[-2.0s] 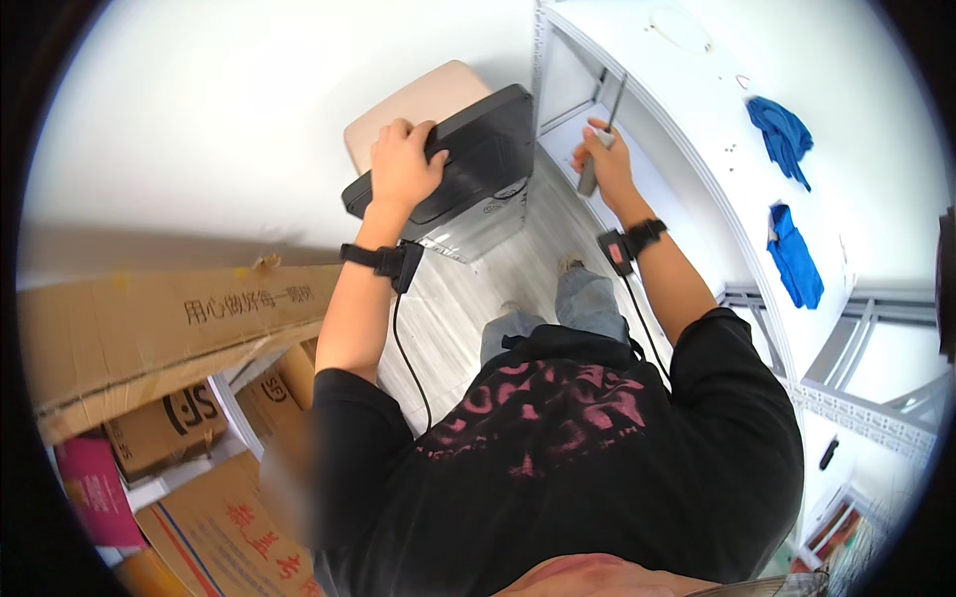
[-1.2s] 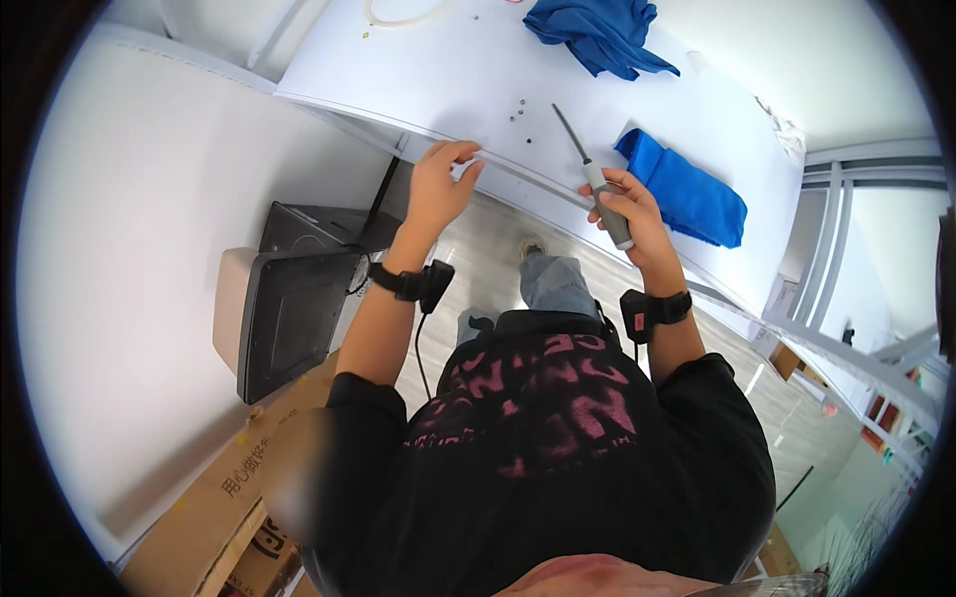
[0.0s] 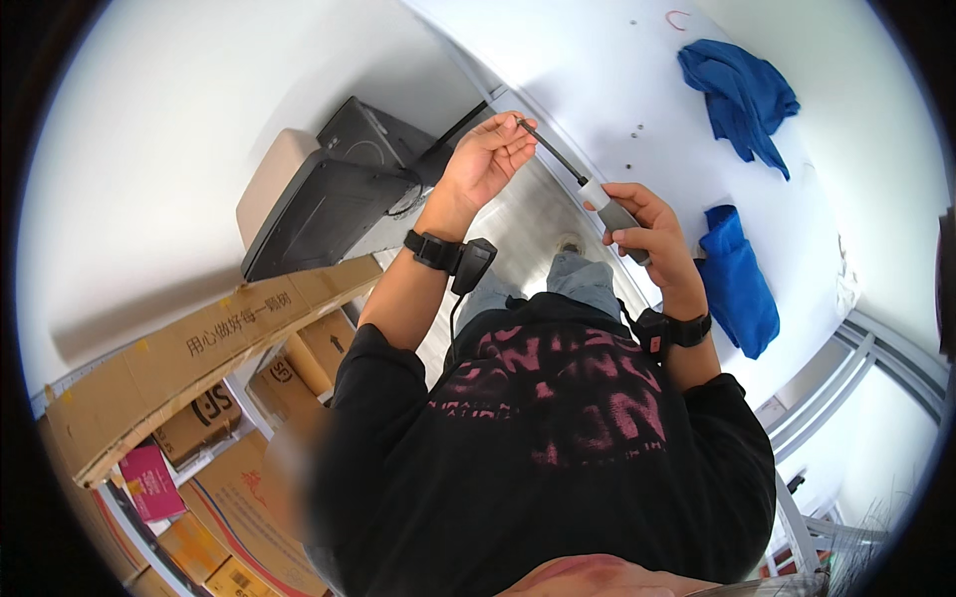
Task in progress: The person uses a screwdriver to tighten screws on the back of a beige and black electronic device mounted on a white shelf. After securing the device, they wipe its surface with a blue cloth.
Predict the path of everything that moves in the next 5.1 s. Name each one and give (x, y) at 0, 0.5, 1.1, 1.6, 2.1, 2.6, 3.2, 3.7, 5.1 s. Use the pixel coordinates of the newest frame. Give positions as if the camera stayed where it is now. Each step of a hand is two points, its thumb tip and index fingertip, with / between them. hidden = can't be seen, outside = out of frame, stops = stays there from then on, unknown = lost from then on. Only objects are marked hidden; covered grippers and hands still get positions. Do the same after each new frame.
gray-handled screwdriver: (593, 194) (459, 215) (375, 251) (345, 255) (322, 255) (324, 251) (333, 248) (324, 255) (318, 258)
small metal screw: (518, 121) (299, 230) (239, 276) (217, 292) (202, 316) hidden hidden hidden hidden
left hand: (508, 117)/(519, 118) (392, 174)/(403, 172) (316, 246)/(317, 235) (292, 225)/(277, 208) stops
right hand: (618, 237)/(603, 190) (486, 246)/(478, 212) (393, 280)/(394, 258) (359, 280)/(363, 261) (341, 284)/(338, 259) (343, 276)/(360, 251) (356, 274)/(375, 259) (350, 278)/(359, 271) (337, 284)/(356, 270)

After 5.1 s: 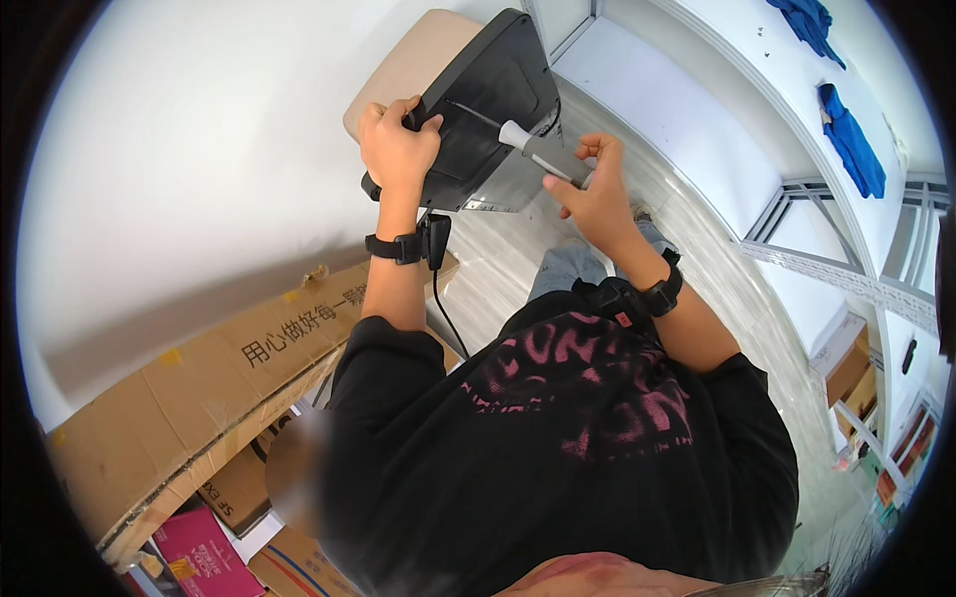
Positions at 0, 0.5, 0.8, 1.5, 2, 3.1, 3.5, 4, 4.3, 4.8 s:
gray-handled screwdriver: (515, 136) (522, 137) (536, 137) (715, 123) (795, 119) (788, 89) (780, 85) (751, 91) (704, 105) (617, 141)
small dark screw: (760, 51) (760, 51) (760, 51) (760, 51) (760, 51) (743, 31) (726, 32) (690, 45) (632, 66) (542, 92)
left hand: (436, 119)/(416, 103) (439, 122)/(419, 103) (438, 120)/(417, 102) (526, 62)/(519, 41) (744, 61)/(745, 49) (731, 21)/(733, 28) (712, 25)/(716, 29) (667, 49)/(671, 50) (610, 74)/(616, 72) (528, 90)/(534, 84)
right hand: (555, 162)/(575, 146) (563, 151)/(562, 151) (574, 161)/(574, 158) (749, 154)/(721, 147) (815, 149)/(800, 133) (815, 114)/(796, 97) (809, 106)/(787, 91) (783, 101)/(761, 95) (741, 111)/(719, 108) (659, 157)/(644, 147)

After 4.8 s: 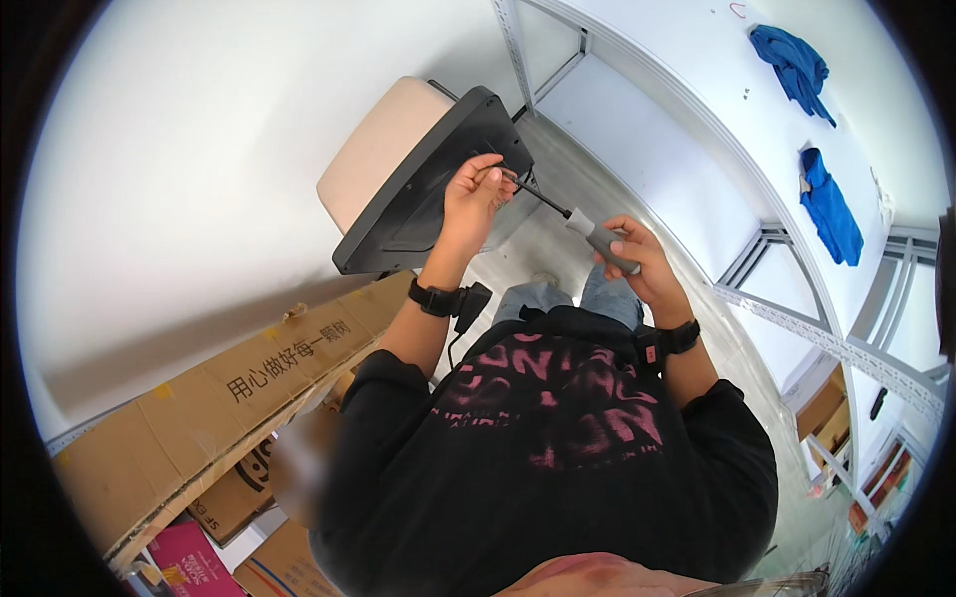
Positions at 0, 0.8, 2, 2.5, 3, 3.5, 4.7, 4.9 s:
gray-handled screwdriver: (578, 222) (567, 175) (559, 147) (560, 144) (560, 143) (557, 145) (603, 167) (663, 181)
small dark screw: (506, 175) (500, 110) hidden hidden hidden hidden hidden hidden
left hand: (494, 168)/(502, 160) (484, 115)/(474, 86) (488, 111)/(481, 84) (489, 109)/(480, 83) (491, 109)/(482, 86) (490, 109)/(481, 85) (486, 111)/(477, 85) (493, 106)/(479, 76)
right hand: (617, 241)/(605, 227) (598, 205)/(592, 190) (599, 180)/(622, 155) (600, 178)/(629, 151) (602, 173)/(635, 150) (604, 175)/(635, 151) (640, 200)/(649, 176) (697, 215)/(684, 199)

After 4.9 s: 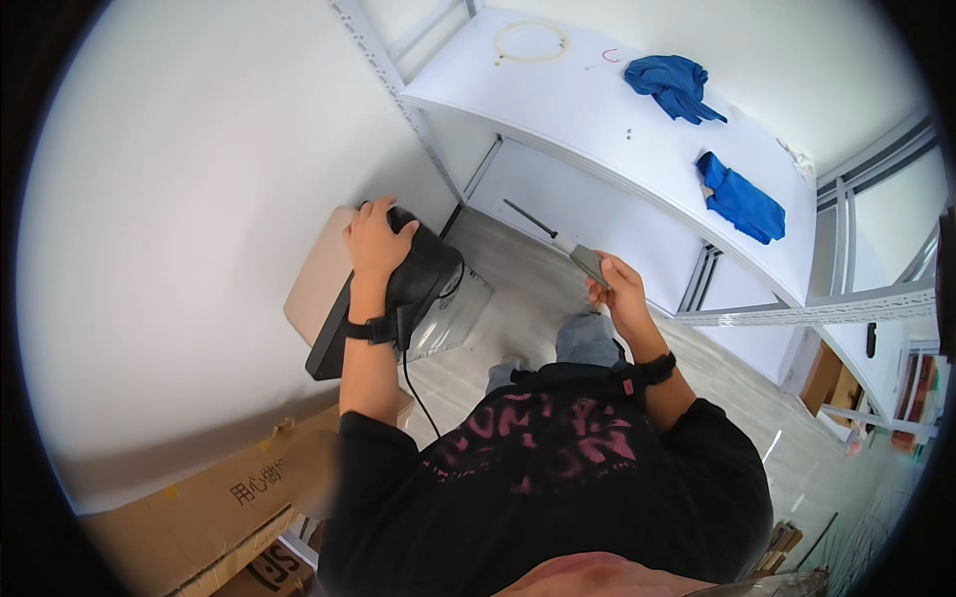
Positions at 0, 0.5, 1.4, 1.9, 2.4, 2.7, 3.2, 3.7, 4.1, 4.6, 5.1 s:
gray-handled screwdriver: (565, 243) (671, 186) (668, 175) (654, 176) (604, 202) (565, 260) (452, 393) (391, 407) (378, 403) (372, 395) (371, 398)
small metal screw: (627, 137) (627, 137) (617, 128) (611, 123) (539, 166) (486, 246) (391, 382) (334, 378) (323, 373) hidden hidden
left hand: (407, 221)/(391, 198) (585, 156)/(582, 145) (619, 145)/(617, 144) (601, 122)/(604, 126) (526, 166)/(533, 165) (475, 247)/(484, 245) (389, 377)/(396, 372) (334, 368)/(342, 363) (328, 363)/(335, 360) (336, 361)/(312, 344) (333, 357)/(317, 344)
right hand: (600, 262)/(590, 252) (693, 215)/(675, 203) (690, 196)/(672, 190) (682, 196)/(663, 186) (643, 212)/(615, 203) (608, 265)/(579, 255) (486, 404)/(472, 384) (419, 434)/(411, 407) (404, 431)/(398, 405) (399, 420)/(397, 395) (402, 420)/(408, 395)

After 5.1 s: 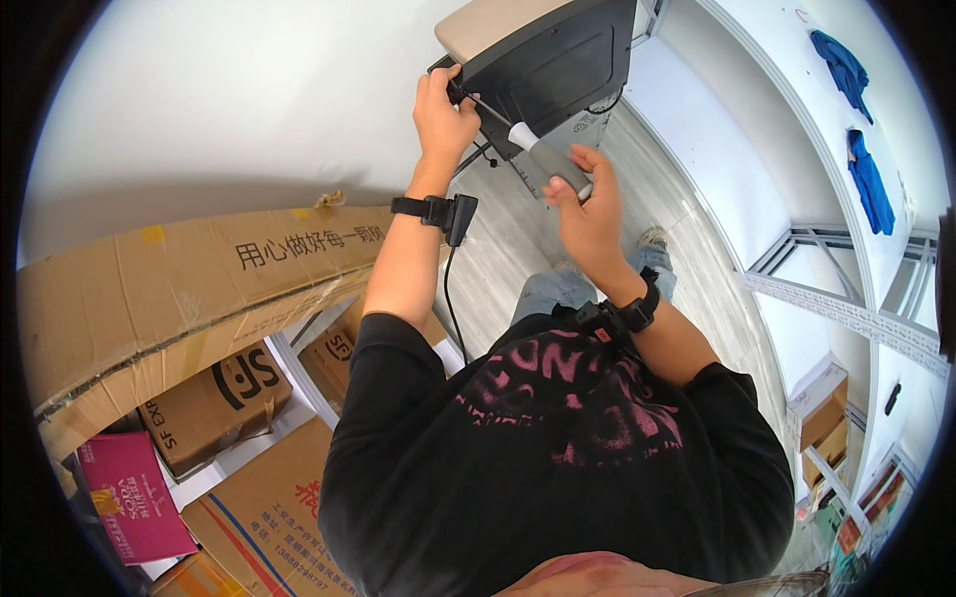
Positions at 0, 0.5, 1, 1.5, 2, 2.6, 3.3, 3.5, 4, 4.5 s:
gray-handled screwdriver: (523, 137) (521, 142) (526, 145) (516, 151) (522, 143) (519, 144) (518, 150) (530, 159) (684, 180) (795, 178)
left hand: (465, 99)/(460, 72) (467, 100)/(460, 73) (467, 101)/(462, 75) (468, 98)/(458, 73) (471, 97)/(457, 72) (474, 96)/(456, 73) (474, 99)/(462, 74) (473, 98)/(459, 72) (501, 74)/(477, 49) (756, 83)/(758, 75)
right hand: (555, 176)/(570, 154) (548, 185)/(584, 150) (555, 183)/(586, 155) (539, 194)/(568, 165) (551, 175)/(571, 157) (535, 190)/(574, 158) (540, 187)/(552, 171) (557, 196)/(564, 177) (701, 221)/(689, 201) (798, 210)/(796, 192)

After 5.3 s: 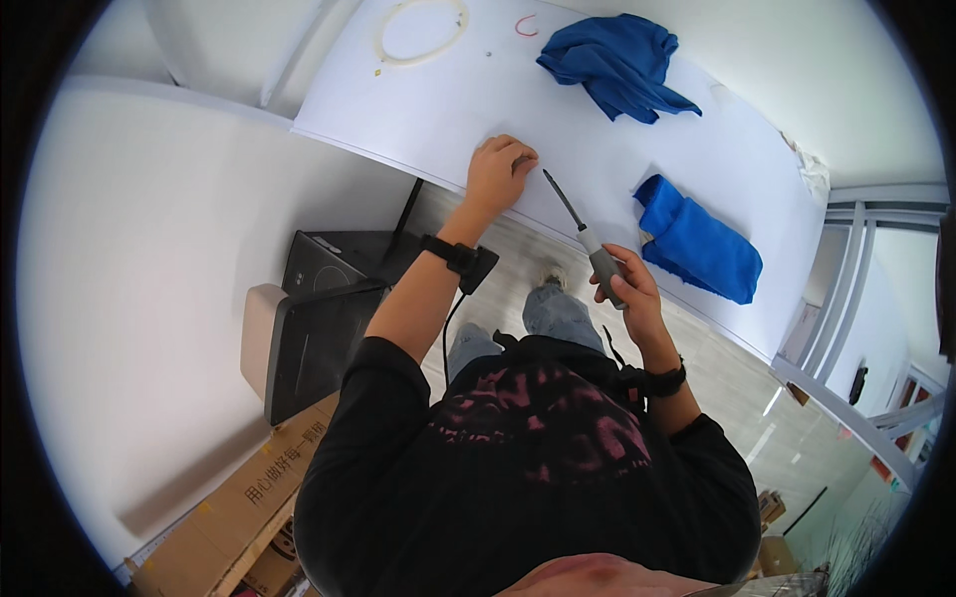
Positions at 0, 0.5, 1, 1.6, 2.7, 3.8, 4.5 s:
gray-handled screwdriver: (589, 240) (504, 268) (443, 343) (414, 408) (393, 393) stops
small metal screw: (535, 160) (405, 246) (360, 366) (354, 423) (346, 385) (342, 385) hidden
left hand: (530, 160)/(532, 155) (421, 233)/(418, 230) (383, 334)/(382, 332) (376, 393)/(375, 391) (359, 370)/(358, 368) (354, 374)/(346, 372) (354, 373)/(348, 370)
right hand: (612, 276)/(603, 247) (547, 285)/(525, 262) (479, 347)/(462, 333) (435, 411)/(430, 400) (407, 408)/(408, 396) stops

